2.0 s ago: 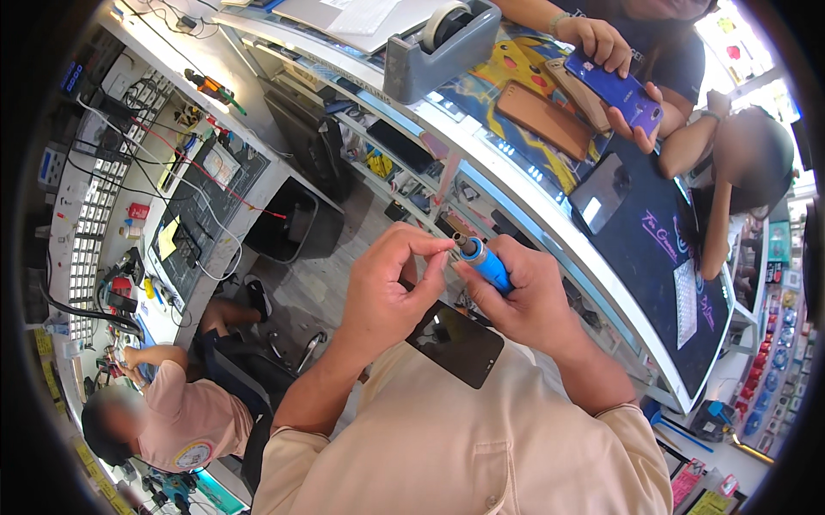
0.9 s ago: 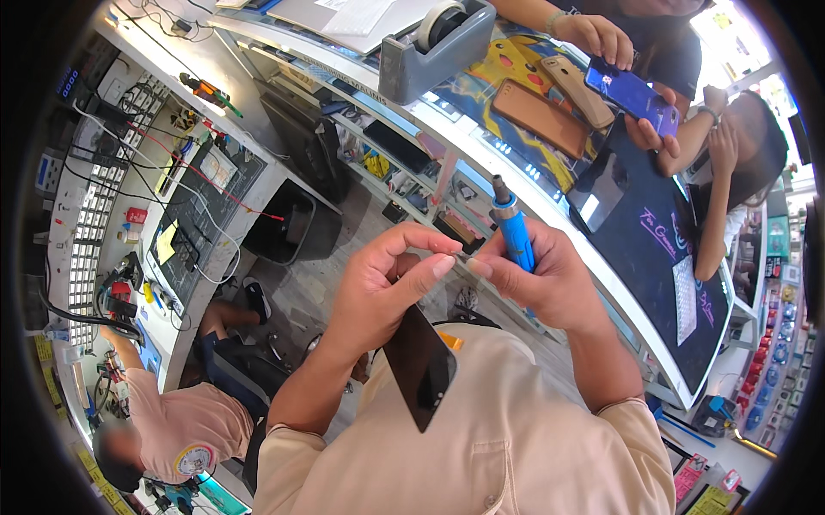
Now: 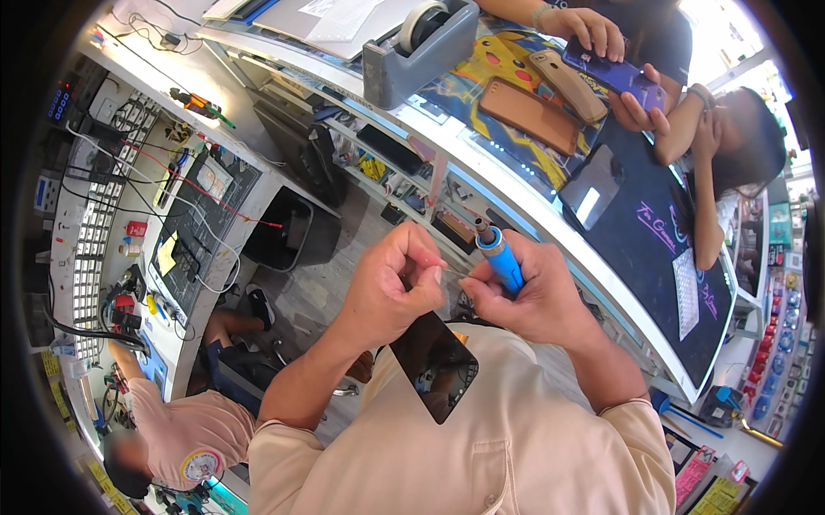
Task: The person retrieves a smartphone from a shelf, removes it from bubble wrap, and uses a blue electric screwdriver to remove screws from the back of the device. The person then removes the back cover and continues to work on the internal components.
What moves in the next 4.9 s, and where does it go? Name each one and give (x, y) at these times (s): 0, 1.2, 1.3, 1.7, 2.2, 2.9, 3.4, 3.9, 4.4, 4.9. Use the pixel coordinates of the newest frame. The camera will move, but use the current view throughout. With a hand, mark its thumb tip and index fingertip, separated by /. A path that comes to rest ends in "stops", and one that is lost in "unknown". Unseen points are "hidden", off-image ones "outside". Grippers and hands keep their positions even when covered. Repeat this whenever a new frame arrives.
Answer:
blue electric screwdriver: (501, 259) (486, 284) (487, 285) (511, 261) (487, 256) (524, 247) (514, 242) (513, 250) (543, 258) (547, 268)
black phone screen with orange flex cable: (431, 359) (445, 351) (441, 354) (445, 352) (415, 301) (452, 321) (455, 315) (469, 312) (491, 318) (473, 336)
small metal tool bit: (454, 273) (453, 253) (454, 255) (461, 253) hidden hidden hidden hidden (504, 237) (501, 238)
left hand: (436, 270)/(429, 261) (444, 255)/(442, 246) (445, 255)/(443, 246) (451, 257)/(449, 248) (435, 212)/(422, 209) (496, 240)/(489, 240) (479, 235)/(480, 225) (487, 234)/(493, 222) (490, 228)/(491, 219) (487, 242)/(487, 231)
right hand: (468, 290)/(487, 281) (457, 274)/(475, 266) (459, 276)/(477, 269) (465, 271)/(491, 266) (472, 273)/(491, 265) (517, 264)/(524, 255) (511, 256)/(522, 259) (509, 259)/(518, 254) (512, 258)/(523, 253) (504, 257)/(514, 251)

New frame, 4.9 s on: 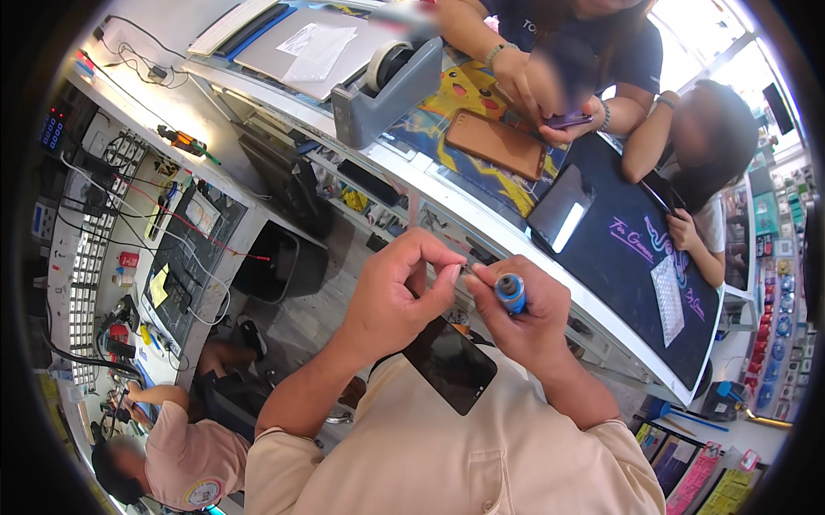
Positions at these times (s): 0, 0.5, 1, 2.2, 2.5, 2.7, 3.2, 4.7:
blue electric screwdriver: (512, 295) (517, 277) (499, 284) (472, 288) (472, 289) (472, 294) (513, 273) (486, 294)
black phone screen with orange flex cable: (445, 362) (407, 364) (429, 363) (414, 358) (429, 348) (431, 350) (414, 368) (419, 379)
small metal tool bit: (467, 269) (459, 276) (459, 275) hidden hidden hidden (454, 283) (436, 276)
left hand: (454, 274)/(453, 263) (446, 277)/(443, 269) (448, 273)/(447, 270) (425, 275)/(426, 265) (433, 271)/(437, 258) (435, 275)/(440, 262) (445, 286)/(441, 276) (426, 284)/(421, 274)
right hand: (469, 287)/(479, 281) (467, 290)/(471, 280) (463, 290)/(476, 287) (444, 292)/(458, 285) (458, 296)/(463, 278) (459, 299)/(465, 279) (464, 289)/(466, 282) (447, 291)/(444, 275)

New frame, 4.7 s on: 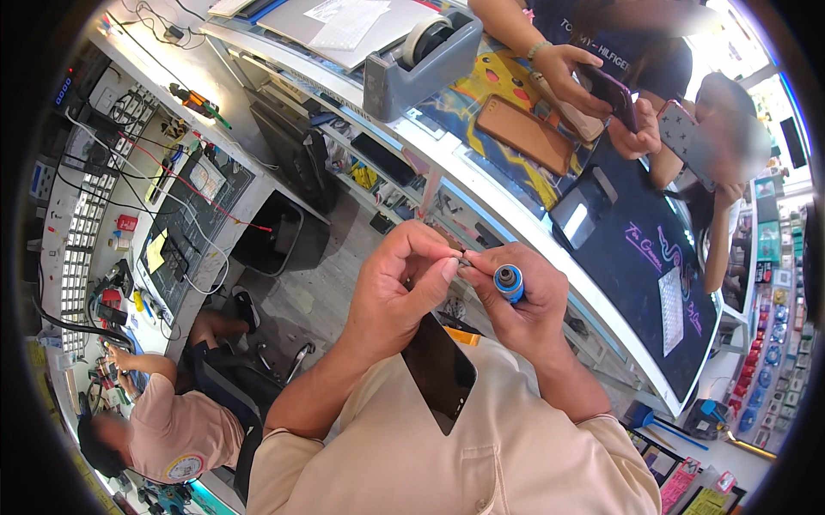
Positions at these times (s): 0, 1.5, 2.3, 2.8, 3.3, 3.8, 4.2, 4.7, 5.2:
blue electric screwdriver: (511, 283) (524, 274) (519, 268) (525, 261) (526, 259) (535, 257) (520, 281) (507, 258) (510, 255)
black phone screen with orange flex cable: (437, 367) (404, 385) (404, 387) (418, 379) (425, 379) (403, 382) (398, 387) (412, 383) (417, 375)
small metal tool bit: (463, 260) (447, 268) (447, 273) (459, 268) (465, 269) (458, 266) stops
left hand: (453, 267)/(449, 257) (425, 285)/(428, 266) (434, 289)/(428, 272) (446, 283)/(438, 269) (450, 279)/(448, 266) (441, 275)/(444, 266) (436, 274)/(438, 272) (446, 276)/(437, 274) (446, 275)/(434, 273)
right hand: (469, 276)/(470, 260) (457, 282)/(461, 261) (456, 293)/(452, 278) (463, 287)/(468, 280) (467, 285)/(473, 273) (491, 268)/(490, 263) (468, 285)/(462, 266) stops

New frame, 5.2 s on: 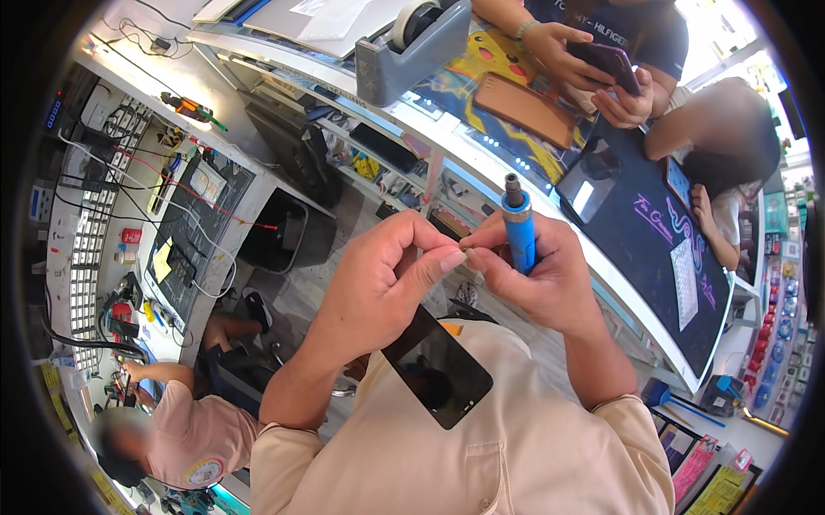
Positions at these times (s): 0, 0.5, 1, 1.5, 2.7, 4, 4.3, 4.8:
blue electric screwdriver: (520, 230) (507, 217) (517, 223) (517, 228) (542, 231) (560, 258) (564, 243) (567, 239)
black phone screen with orange flex cable: (431, 362) (442, 344) (446, 339) (452, 345) (419, 374) (443, 391) (429, 395) (398, 390)
small metal tool bit: (463, 248) (467, 241) (468, 244) (469, 243) (464, 239) (487, 256) (488, 262) (477, 265)
left hand: (455, 255)/(442, 254) (457, 255)/(443, 250) (457, 259)/(444, 253) (459, 258)/(446, 250) (448, 248)/(458, 250) (473, 267)/(472, 266) (469, 263)/(479, 265) (463, 266)/(473, 272)
right hand: (478, 262)/(469, 245) (475, 251)/(472, 239) (477, 259)/(478, 246) (472, 257)/(477, 245) (481, 247)/(476, 237) (479, 269)/(499, 254) (486, 265)/(502, 252) (546, 244)/(535, 251)

